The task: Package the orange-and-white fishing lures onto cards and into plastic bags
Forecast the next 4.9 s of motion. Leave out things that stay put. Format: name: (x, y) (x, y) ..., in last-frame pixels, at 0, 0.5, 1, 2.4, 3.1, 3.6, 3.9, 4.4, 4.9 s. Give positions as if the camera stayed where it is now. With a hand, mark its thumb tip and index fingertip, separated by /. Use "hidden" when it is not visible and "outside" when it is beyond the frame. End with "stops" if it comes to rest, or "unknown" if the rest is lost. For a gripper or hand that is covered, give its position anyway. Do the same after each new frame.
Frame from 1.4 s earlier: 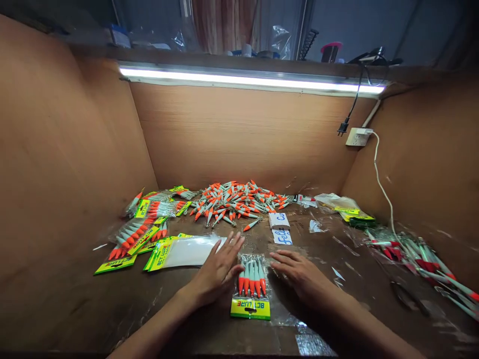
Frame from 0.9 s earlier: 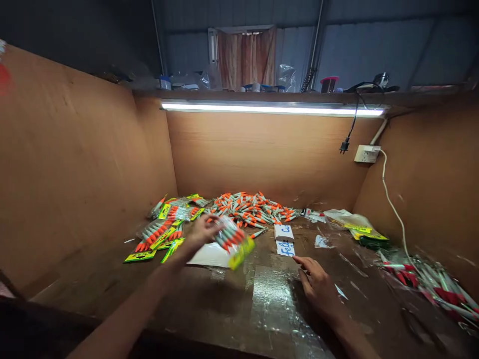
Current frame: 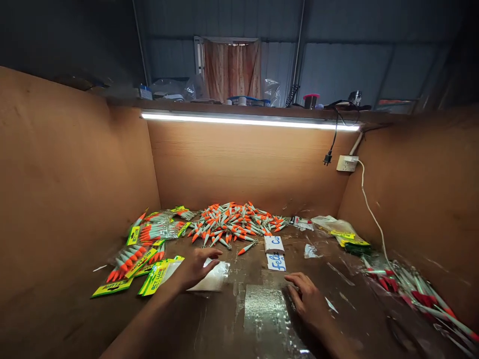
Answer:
white card sleeve with blue lettering: (275, 252) (273, 252) (246, 291) (236, 263) (236, 262) (236, 261) (233, 263) (239, 273) (239, 271)
orange-and-white fishing lure: (246, 248) (246, 248) (247, 249) (242, 278) (243, 277) (242, 275) (242, 278) (247, 288) (246, 287)
orange-and-white fishing lure: hidden hidden hidden (237, 225) (246, 223) (243, 252) (242, 259) (240, 273) (240, 273)
orange-and-white fishing lure: hidden hidden hidden hidden hidden hidden hidden (212, 242) (235, 231)
left hand: (219, 260)/(223, 256) (224, 269)/(234, 266) (236, 311)/(245, 263) (223, 277)/(229, 246) (224, 279)/(229, 246) (226, 275)/(229, 244) (226, 278)/(230, 246) (227, 290)/(232, 254) (227, 289)/(232, 254)
right hand: (293, 287)/(284, 281) (285, 248)/(279, 236) (254, 250)/(241, 245) (235, 227)/(237, 228) (250, 224)/(249, 228) (252, 249)/(252, 252) (238, 263)/(241, 267) (215, 237)/(216, 240) (237, 233)/(236, 235)

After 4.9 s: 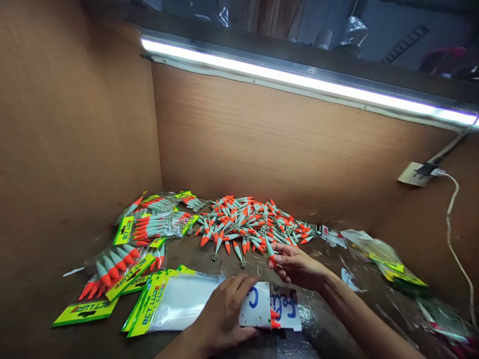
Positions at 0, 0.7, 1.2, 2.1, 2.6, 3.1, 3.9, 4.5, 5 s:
white card sleeve with blue lettering: (268, 306) (266, 305) (270, 310) (269, 303) (267, 306) (272, 306) (272, 300) (270, 301) (269, 321)
clear plastic bag with yellow header: (181, 302) (181, 302) (181, 302) (181, 302) (181, 302) (181, 302) (181, 302) (181, 302) (204, 307)
orange-and-white fishing lure: (274, 325) (276, 323) (276, 327) (276, 320) (277, 324) (278, 326) (280, 317) (278, 318) hidden
orange-and-white fishing lure: (270, 251) (274, 303) (275, 308) (275, 300) (276, 305) (278, 305) (278, 299) (277, 301) hidden
orange-and-white fishing lure: hidden hidden hidden (290, 288) (275, 296) (278, 290) (278, 291) (276, 291) hidden
orange-and-white fishing lure: hidden hidden hidden hidden hidden (236, 254) (295, 285) (277, 282) hidden
left hand: (254, 335)/(262, 281) (255, 335)/(263, 280) (255, 348)/(261, 283) (256, 330)/(262, 278) (257, 336)/(263, 280) (255, 334)/(264, 279) (257, 324)/(265, 278) (256, 323)/(264, 279) (222, 288)/(230, 259)
right hand: (276, 258)/(269, 255) (278, 298)/(280, 305) (242, 218)/(240, 220) (304, 291)/(300, 292) (276, 287)/(278, 293) (238, 250)/(238, 253) (310, 291)/(305, 290) (282, 282)/(276, 280) (288, 339)/(262, 292)

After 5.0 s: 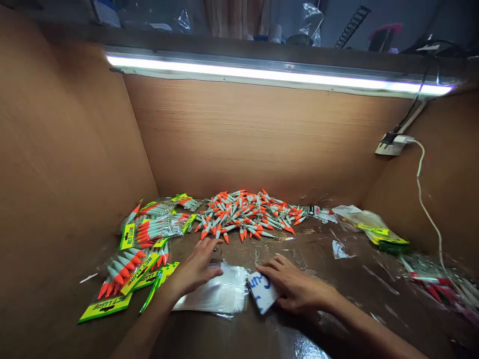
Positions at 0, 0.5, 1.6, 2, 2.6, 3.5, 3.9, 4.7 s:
white card sleeve with blue lettering: (263, 291) (287, 276) (289, 288) (288, 289) (287, 290) (296, 283) (298, 275) (259, 213)
clear plastic bag with yellow header: (206, 289) (203, 288) (244, 273) (241, 276) (242, 280) (253, 269) (257, 271) hidden
left hand: (221, 272)/(225, 247) (217, 246)/(217, 255) (273, 282)/(270, 271) (269, 289)/(270, 293) (283, 315)/(280, 280) (292, 311)/(295, 263) (307, 304)/(305, 259) (274, 229)/(259, 195)
right hand: (281, 302)/(256, 269) (284, 313)/(278, 284) (310, 310)/(293, 273) (305, 313)/(290, 267) (296, 313)/(283, 280) (297, 301)/(295, 259) (310, 292)/(322, 248) (314, 273)/(319, 244)

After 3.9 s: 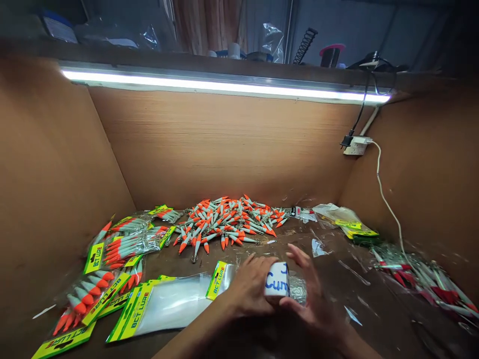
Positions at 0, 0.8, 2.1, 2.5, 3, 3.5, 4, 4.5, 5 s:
white card sleeve with blue lettering: (275, 280) (230, 222) (210, 228) (221, 221) (198, 229) (222, 242) (239, 251) (241, 238) (247, 256)
clear plastic bag with yellow header: (232, 281) hidden (220, 276) (220, 255) (224, 239) (232, 273) (240, 308) (229, 283) (234, 294)
left hand: (282, 310)/(281, 263) (243, 237)/(230, 204) (204, 216)/(205, 201) (232, 232)/(214, 208) (222, 226)/(208, 203) unknown
right hand: (283, 297)/(293, 251) (289, 276)/(294, 246) (288, 281)/(290, 249) (287, 284)/(287, 251) (287, 284)/(287, 251) (287, 283)/(287, 250) (269, 247)/(263, 236) (263, 223)/(264, 207) (255, 247)/(254, 233)

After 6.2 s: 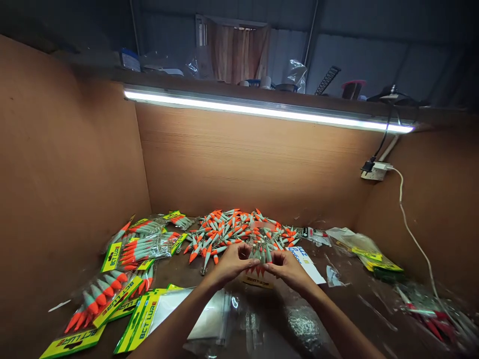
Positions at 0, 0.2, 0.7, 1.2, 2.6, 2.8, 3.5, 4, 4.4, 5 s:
clear plastic bag with yellow header: (260, 261) (262, 260) (262, 253) (263, 257) (258, 262) (263, 271) (268, 280) (271, 278) (268, 276) (266, 289)
left hand: (260, 261)/(254, 256) (261, 259)/(255, 259) (266, 255)/(261, 253) (265, 255)/(262, 256) (268, 262)/(265, 257) (272, 270)/(269, 268) (270, 269)/(264, 272) (273, 268)/(267, 268) (276, 275)/(273, 271) (278, 285)/(273, 281)
right hand: (263, 264)/(264, 267) (263, 263)/(261, 262) (266, 260)/(265, 260) (266, 258)/(262, 258) (274, 249)/(273, 238) (287, 240)/(285, 223) (281, 254)/(275, 252) (281, 253)/(275, 252) (283, 256)/(277, 256) (284, 260)/(279, 263)

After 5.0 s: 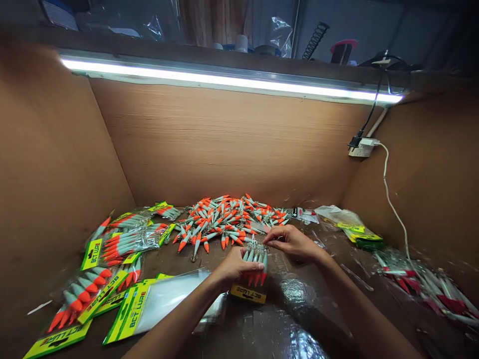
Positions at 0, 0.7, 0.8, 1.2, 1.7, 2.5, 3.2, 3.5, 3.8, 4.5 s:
clear plastic bag with yellow header: (252, 271) (251, 266) (250, 266) (258, 266) (256, 264) (259, 267) (259, 264) (259, 257) (258, 256) (259, 262)
left hand: (264, 267)/(260, 263) (261, 261)/(259, 263) (261, 261)/(258, 264) (259, 254)/(255, 255) (256, 247)/(254, 251) (264, 262)/(262, 258) (266, 262)/(261, 260) (263, 255)/(263, 247) (265, 254)/(263, 249) (264, 256)/(262, 262)
right hand: (268, 243)/(264, 246) (268, 241)/(262, 242) (268, 242)/(262, 243) (270, 239)/(262, 238) (270, 238)/(262, 234) (268, 240)/(261, 240) (266, 243)/(260, 244) (276, 222)/(273, 206) (266, 234)/(266, 239) (265, 232)/(266, 238)

